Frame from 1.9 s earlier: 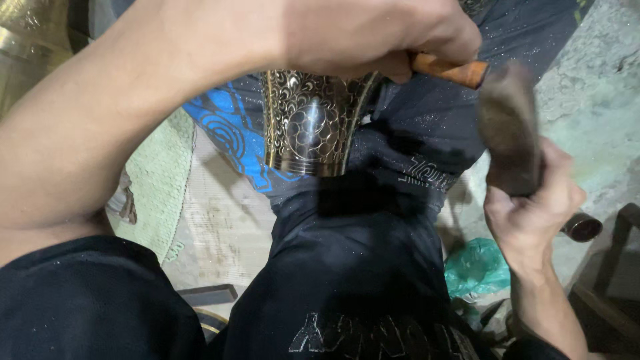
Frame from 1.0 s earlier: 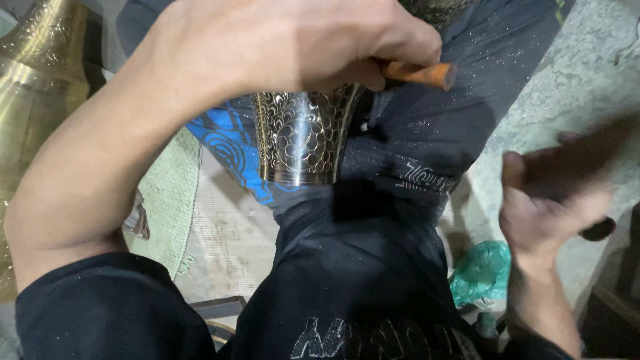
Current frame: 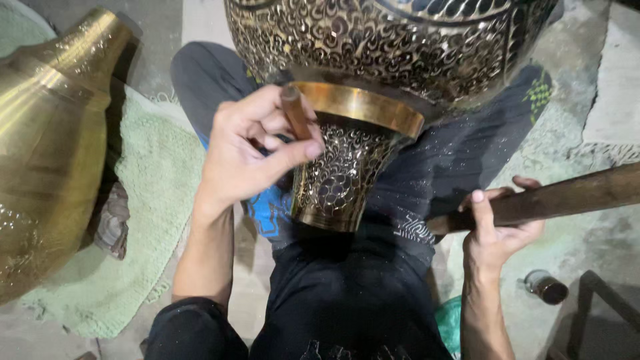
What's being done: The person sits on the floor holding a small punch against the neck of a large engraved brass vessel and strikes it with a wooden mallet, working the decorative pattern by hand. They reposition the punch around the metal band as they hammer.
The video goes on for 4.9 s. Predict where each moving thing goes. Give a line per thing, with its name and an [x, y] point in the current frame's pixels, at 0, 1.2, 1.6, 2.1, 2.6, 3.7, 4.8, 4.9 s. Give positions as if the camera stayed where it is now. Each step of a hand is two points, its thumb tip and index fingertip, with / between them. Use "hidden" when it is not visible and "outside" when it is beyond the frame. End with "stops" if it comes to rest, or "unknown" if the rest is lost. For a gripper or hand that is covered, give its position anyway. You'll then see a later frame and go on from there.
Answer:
small orange-handled metal punch: [298, 118] [330, 136] [330, 148] [326, 147] [330, 158] [335, 150] [340, 153] [343, 146]
flat wooden mallet stick: [560, 198] [538, 167] [506, 93] [548, 65] [444, 136] [472, 85] [453, 127] [462, 88]
left hand: [316, 146]/[310, 117] [346, 157]/[339, 129] [339, 164]/[327, 126] [338, 161]/[320, 122] [339, 162]/[321, 135] [346, 167]/[332, 133] [350, 165]/[342, 141] [349, 166]/[339, 134]
right hand: [477, 190]/[513, 183] [454, 188]/[480, 166] [508, 157]/[545, 125] [530, 143]/[531, 87] [531, 153]/[501, 98] [529, 154]/[524, 91] [536, 148]/[518, 98] [540, 142]/[523, 94]

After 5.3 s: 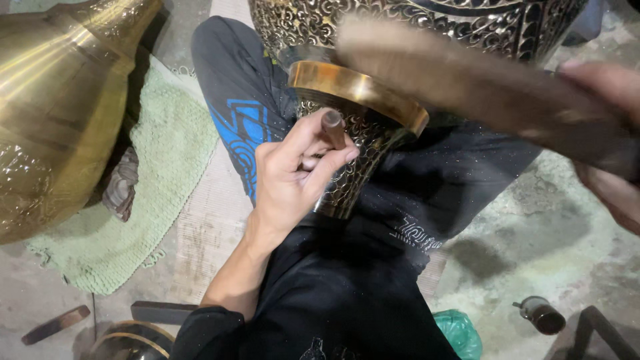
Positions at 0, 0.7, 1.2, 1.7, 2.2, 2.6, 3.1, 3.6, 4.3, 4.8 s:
small orange-handled metal punch: [335, 132] [339, 140] [373, 151] [374, 153] [379, 153] [381, 154] [384, 153] [386, 153] [384, 143] [388, 149]
flat wooden mallet stick: [485, 90] [466, 134] [521, 104] [455, 173] [513, 156] [505, 155] [462, 180] [460, 182] [579, 154] [470, 183]
left hand: [348, 152]/[338, 113] [350, 151]/[339, 134] [365, 176]/[385, 132] [366, 177]/[390, 135] [368, 180]/[392, 137] [368, 181]/[396, 140] [374, 180]/[402, 144] [375, 178]/[406, 143] [371, 169]/[394, 125] [376, 179]/[399, 138]
right hand: [552, 143]/[549, 90] [546, 140]/[554, 92] [528, 163]/[563, 128] [480, 224]/[507, 183] [475, 222]/[507, 183] [464, 221]/[488, 186] [469, 224]/[489, 186] [472, 232]/[488, 189] [506, 226]/[532, 193] [499, 237]/[508, 195]

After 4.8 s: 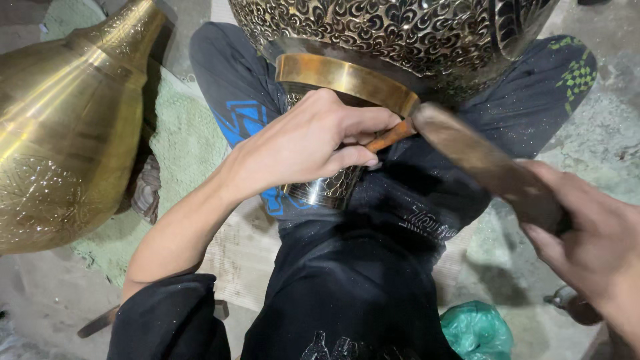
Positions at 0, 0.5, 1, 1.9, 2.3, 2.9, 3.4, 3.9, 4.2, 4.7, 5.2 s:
small orange-handled metal punch: [390, 137] [394, 165] [394, 163] [395, 165] [395, 166] [395, 167] [400, 157] [400, 162] [398, 170] [394, 182] [394, 181]
flat wooden mallet stick: [488, 166] [517, 129] [459, 193] [512, 193] [500, 201] [463, 201] [522, 195] [550, 186] [457, 209] [550, 267] [466, 208]
left hand: [380, 168]/[401, 125] [378, 189]/[407, 154] [378, 188]/[405, 152] [375, 186]/[406, 158] [374, 190]/[402, 163] [379, 183]/[407, 161] [386, 182]/[403, 152] [385, 184]/[392, 159] [381, 186]/[399, 160] [367, 201]/[401, 179] [372, 204]/[387, 174]
right hand: [524, 222]/[530, 176] [488, 188]/[530, 155] [455, 230]/[478, 194] [457, 229]/[488, 209] [459, 233]/[485, 206] [460, 238]/[477, 209] [478, 234]/[511, 219] [476, 229]/[510, 212] [454, 244]/[475, 209] [454, 239]/[478, 238] [455, 246]/[477, 230]

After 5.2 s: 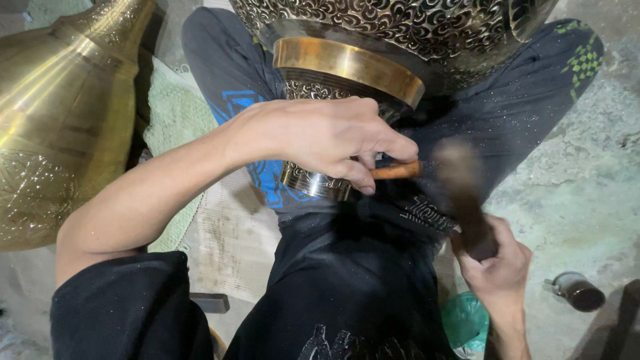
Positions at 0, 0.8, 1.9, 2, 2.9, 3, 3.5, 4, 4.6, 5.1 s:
small orange-handled metal punch: [395, 172] [393, 178] [394, 178] [393, 179] [399, 169] [398, 171] [395, 176] [322, 141] [346, 143] [345, 156]
flat wooden mallet stick: [466, 198] [457, 206] [525, 210] [457, 214] [545, 214] [516, 213] [446, 214] [550, 151] outside [506, 52]
left hand: [372, 196]/[387, 165] [370, 198]/[391, 175] [368, 195]/[385, 174] [369, 196]/[384, 177] [376, 192]/[390, 164] [374, 193]/[388, 166] [373, 190]/[398, 167] [340, 161]/[333, 133] [358, 164]/[344, 121] [367, 169]/[345, 145]
right hand: [454, 237]/[476, 220] [460, 246]/[470, 223] [457, 246]/[471, 231] [459, 255]/[468, 227] [453, 247]/[469, 234] [442, 251]/[458, 234] [439, 259]/[451, 243] [475, 204]/[504, 193] [477, 144]/[464, 119] [404, 123]/[393, 112]

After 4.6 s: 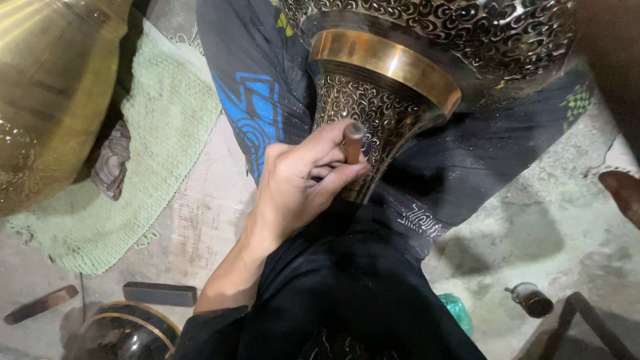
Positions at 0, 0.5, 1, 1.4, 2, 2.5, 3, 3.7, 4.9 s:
small orange-handled metal punch: [353, 144] [353, 157] [368, 147] [374, 151] [379, 149] [384, 150] [384, 158] [386, 144] [389, 155]
flat wooden mallet stick: [615, 70] [506, 79] [549, 103] [534, 101] [562, 102] [558, 120] [554, 148] [604, 69] [576, 157]
left hand: [361, 166]/[356, 121] [372, 172]/[356, 146] [382, 171]/[370, 129] [384, 174]/[372, 135] [388, 174]/[376, 131] [394, 174]/[384, 135] [398, 176]/[383, 152] [397, 177]/[386, 119] [400, 179]/[388, 141]
right hand: [463, 159]/[453, 135] [404, 131]/[392, 118] [399, 141]/[391, 140] [403, 130]/[397, 133] [393, 147]/[391, 156] [398, 141]/[394, 157] [407, 144]/[402, 155] [480, 131]/[467, 132] [485, 142]/[468, 131]

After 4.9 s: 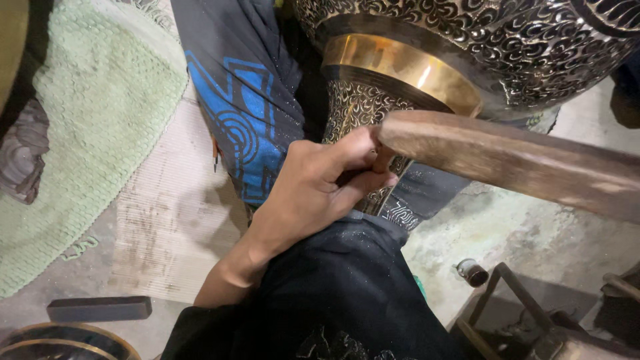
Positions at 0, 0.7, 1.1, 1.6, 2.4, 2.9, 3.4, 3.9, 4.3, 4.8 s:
small orange-handled metal punch: [383, 158] [390, 149] [390, 148] [370, 155] [365, 132] [381, 132] [382, 134] [382, 136] [384, 133] [386, 131]
flat wooden mallet stick: [525, 160] [595, 83] [608, 77] [518, 172] outside [543, 132] [511, 147] [512, 147] [522, 154] [554, 147]
left hand: [391, 181]/[384, 144] [395, 178]/[392, 137] [392, 178]/[388, 143] [380, 178]/[384, 136] [365, 158]/[376, 114] [370, 164]/[396, 105] [372, 162]/[388, 112] [374, 165]/[382, 128] [377, 161]/[391, 116] [378, 159]/[388, 122]
right hand: [453, 142]/[437, 130] [466, 152]/[450, 133] [528, 170]/[514, 143] [590, 207]/[589, 171] [587, 194]/[590, 193] [562, 196]/[606, 149] [567, 197]/[578, 141] [560, 208]/[567, 155] [574, 211]/[579, 154] [567, 201]/[582, 148]

